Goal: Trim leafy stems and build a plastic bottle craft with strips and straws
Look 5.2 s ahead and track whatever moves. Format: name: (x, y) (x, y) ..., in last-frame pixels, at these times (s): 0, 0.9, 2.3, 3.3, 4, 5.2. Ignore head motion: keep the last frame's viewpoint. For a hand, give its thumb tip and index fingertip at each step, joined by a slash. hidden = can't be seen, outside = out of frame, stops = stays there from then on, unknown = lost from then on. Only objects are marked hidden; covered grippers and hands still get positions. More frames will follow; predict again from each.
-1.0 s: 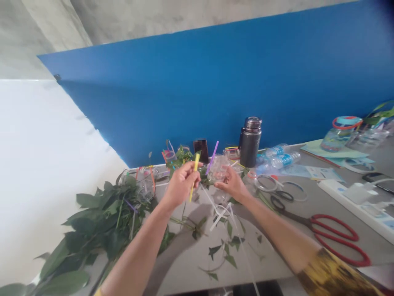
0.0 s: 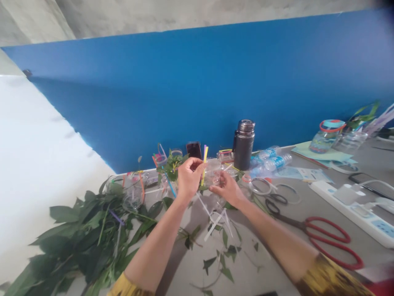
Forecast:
clear cut plastic bottle with purple straw attached: (213, 173) (213, 175) (211, 177) (210, 177) (211, 178) (211, 184)
yellow straw: (204, 165) (204, 167) (203, 171) (201, 175) (200, 176) (208, 173)
left hand: (206, 163)/(204, 166) (202, 186)/(203, 187) (202, 185)/(201, 188) (200, 183)/(201, 186) (199, 182)/(200, 184) (205, 185)/(205, 182)
right hand: (208, 188)/(213, 174) (209, 188)/(214, 175) (209, 190)/(212, 179) (207, 194)/(213, 179) (206, 196)/(211, 180) (211, 193)/(208, 182)

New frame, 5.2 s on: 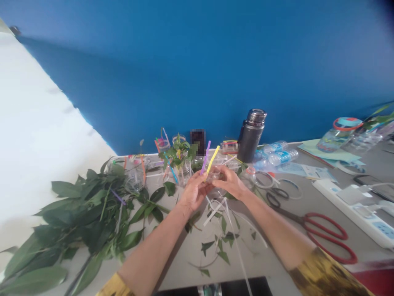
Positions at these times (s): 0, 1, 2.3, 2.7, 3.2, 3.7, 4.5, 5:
clear cut plastic bottle with purple straw attached: (214, 173) (219, 168) (216, 167) (216, 166) (219, 166) (219, 167) (222, 166) hidden
yellow straw: (212, 162) (218, 157) (215, 159) (216, 157) (218, 155) (217, 155) (220, 153) hidden
white straw: hidden hidden (102, 161) (201, 163) (205, 161) (214, 162) (219, 161) (211, 176)
left hand: (208, 173)/(208, 170) (215, 194)/(210, 204) (93, 155)/(106, 158) (204, 169)/(202, 166) (206, 169)/(205, 166) (208, 174)/(208, 173) (207, 174)/(210, 173) (187, 178)/(197, 179)
right hand: (213, 182)/(211, 171) (215, 176)/(218, 164) (213, 178)/(216, 164) (214, 177)/(217, 163) (215, 174)/(218, 162) (212, 176)/(218, 163) (212, 174)/(218, 170) unknown

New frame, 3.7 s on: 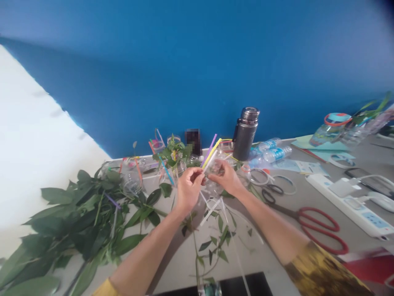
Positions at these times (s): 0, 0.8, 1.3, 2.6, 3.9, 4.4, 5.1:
yellow straw: (212, 155) (215, 153) hidden hidden (203, 154) stops
white straw: (209, 162) (214, 160) (206, 176) (199, 169) (205, 164) (206, 161) (207, 161)
left hand: (203, 174)/(203, 173) (202, 174)/(205, 173) (181, 179)/(192, 180) (204, 174)/(204, 177) (204, 170)/(203, 172) (203, 169)/(203, 173) (203, 174)/(204, 175)

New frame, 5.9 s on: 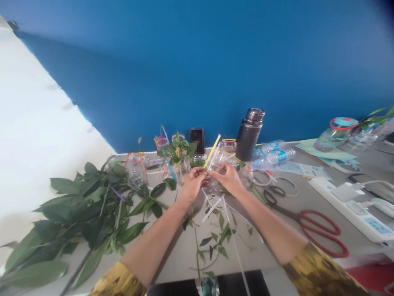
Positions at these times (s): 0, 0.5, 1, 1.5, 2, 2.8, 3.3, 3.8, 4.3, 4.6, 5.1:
yellow straw: (212, 151) (211, 152) (210, 153) (206, 158) (203, 157) (204, 154) (201, 156) (202, 156) (203, 155) stops
white straw: (214, 160) (213, 159) (212, 158) (210, 161) (208, 159) (209, 158) (205, 159) (206, 158) stops
right hand: (210, 172)/(217, 168) (208, 172)/(214, 167) (207, 173)/(213, 168) (205, 179)/(210, 168) (206, 177)/(213, 168) (208, 175)/(215, 167) (206, 179)/(211, 168) stops

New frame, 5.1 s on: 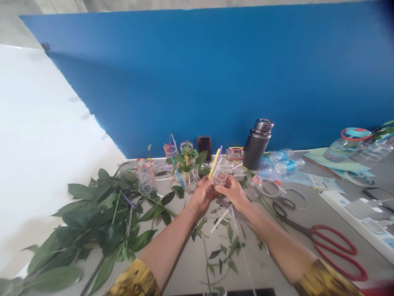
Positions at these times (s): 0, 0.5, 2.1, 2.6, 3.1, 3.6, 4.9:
yellow straw: (214, 164) (221, 161) hidden (220, 156) (211, 158) (210, 157) (215, 157)
purple straw: (128, 201) (128, 201) (187, 171) (218, 164) (212, 167) (214, 170) (224, 166)
left hand: (214, 178)/(215, 175) (218, 183)/(214, 180) (186, 185)/(185, 177) (214, 176)/(214, 175) (214, 175)/(213, 175) (215, 177)/(215, 176) (215, 177)/(210, 177)

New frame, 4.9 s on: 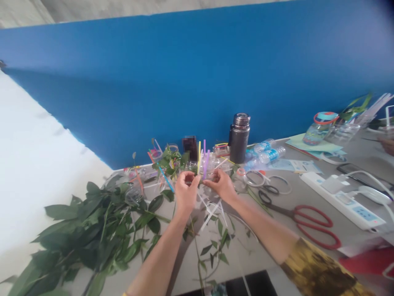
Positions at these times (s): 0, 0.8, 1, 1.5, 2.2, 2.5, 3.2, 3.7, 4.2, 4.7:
clear cut plastic bottle with purple straw attached: (209, 169) (204, 171) (204, 171) (203, 171) (203, 171) (208, 173) (209, 173) (209, 174) stops
yellow straw: (199, 156) (197, 159) (197, 159) (195, 158) (196, 158) (205, 162) (206, 163) (207, 164) (206, 164) (210, 165)
white straw: hidden (199, 165) (200, 165) (197, 165) (198, 165) (207, 169) (208, 168) (208, 170) (208, 170) (211, 170)
purple straw: (207, 164) (202, 165) (202, 164) (200, 163) (201, 163) (212, 170) (214, 170) stops
left hand: (199, 176)/(195, 176) (201, 178)/(202, 175) (200, 178)/(202, 175) (197, 177)/(201, 174) (197, 178)/(198, 173) (203, 182)/(196, 174) (205, 183)/(197, 172) stops
right hand: (203, 181)/(210, 174) (202, 185)/(206, 183) (204, 185)/(208, 183) (201, 186)/(207, 180) (212, 171)/(214, 171) (213, 169)/(215, 169) (213, 170)/(217, 172) (209, 175)/(216, 177) (210, 176)/(215, 178) (213, 172)/(218, 177)

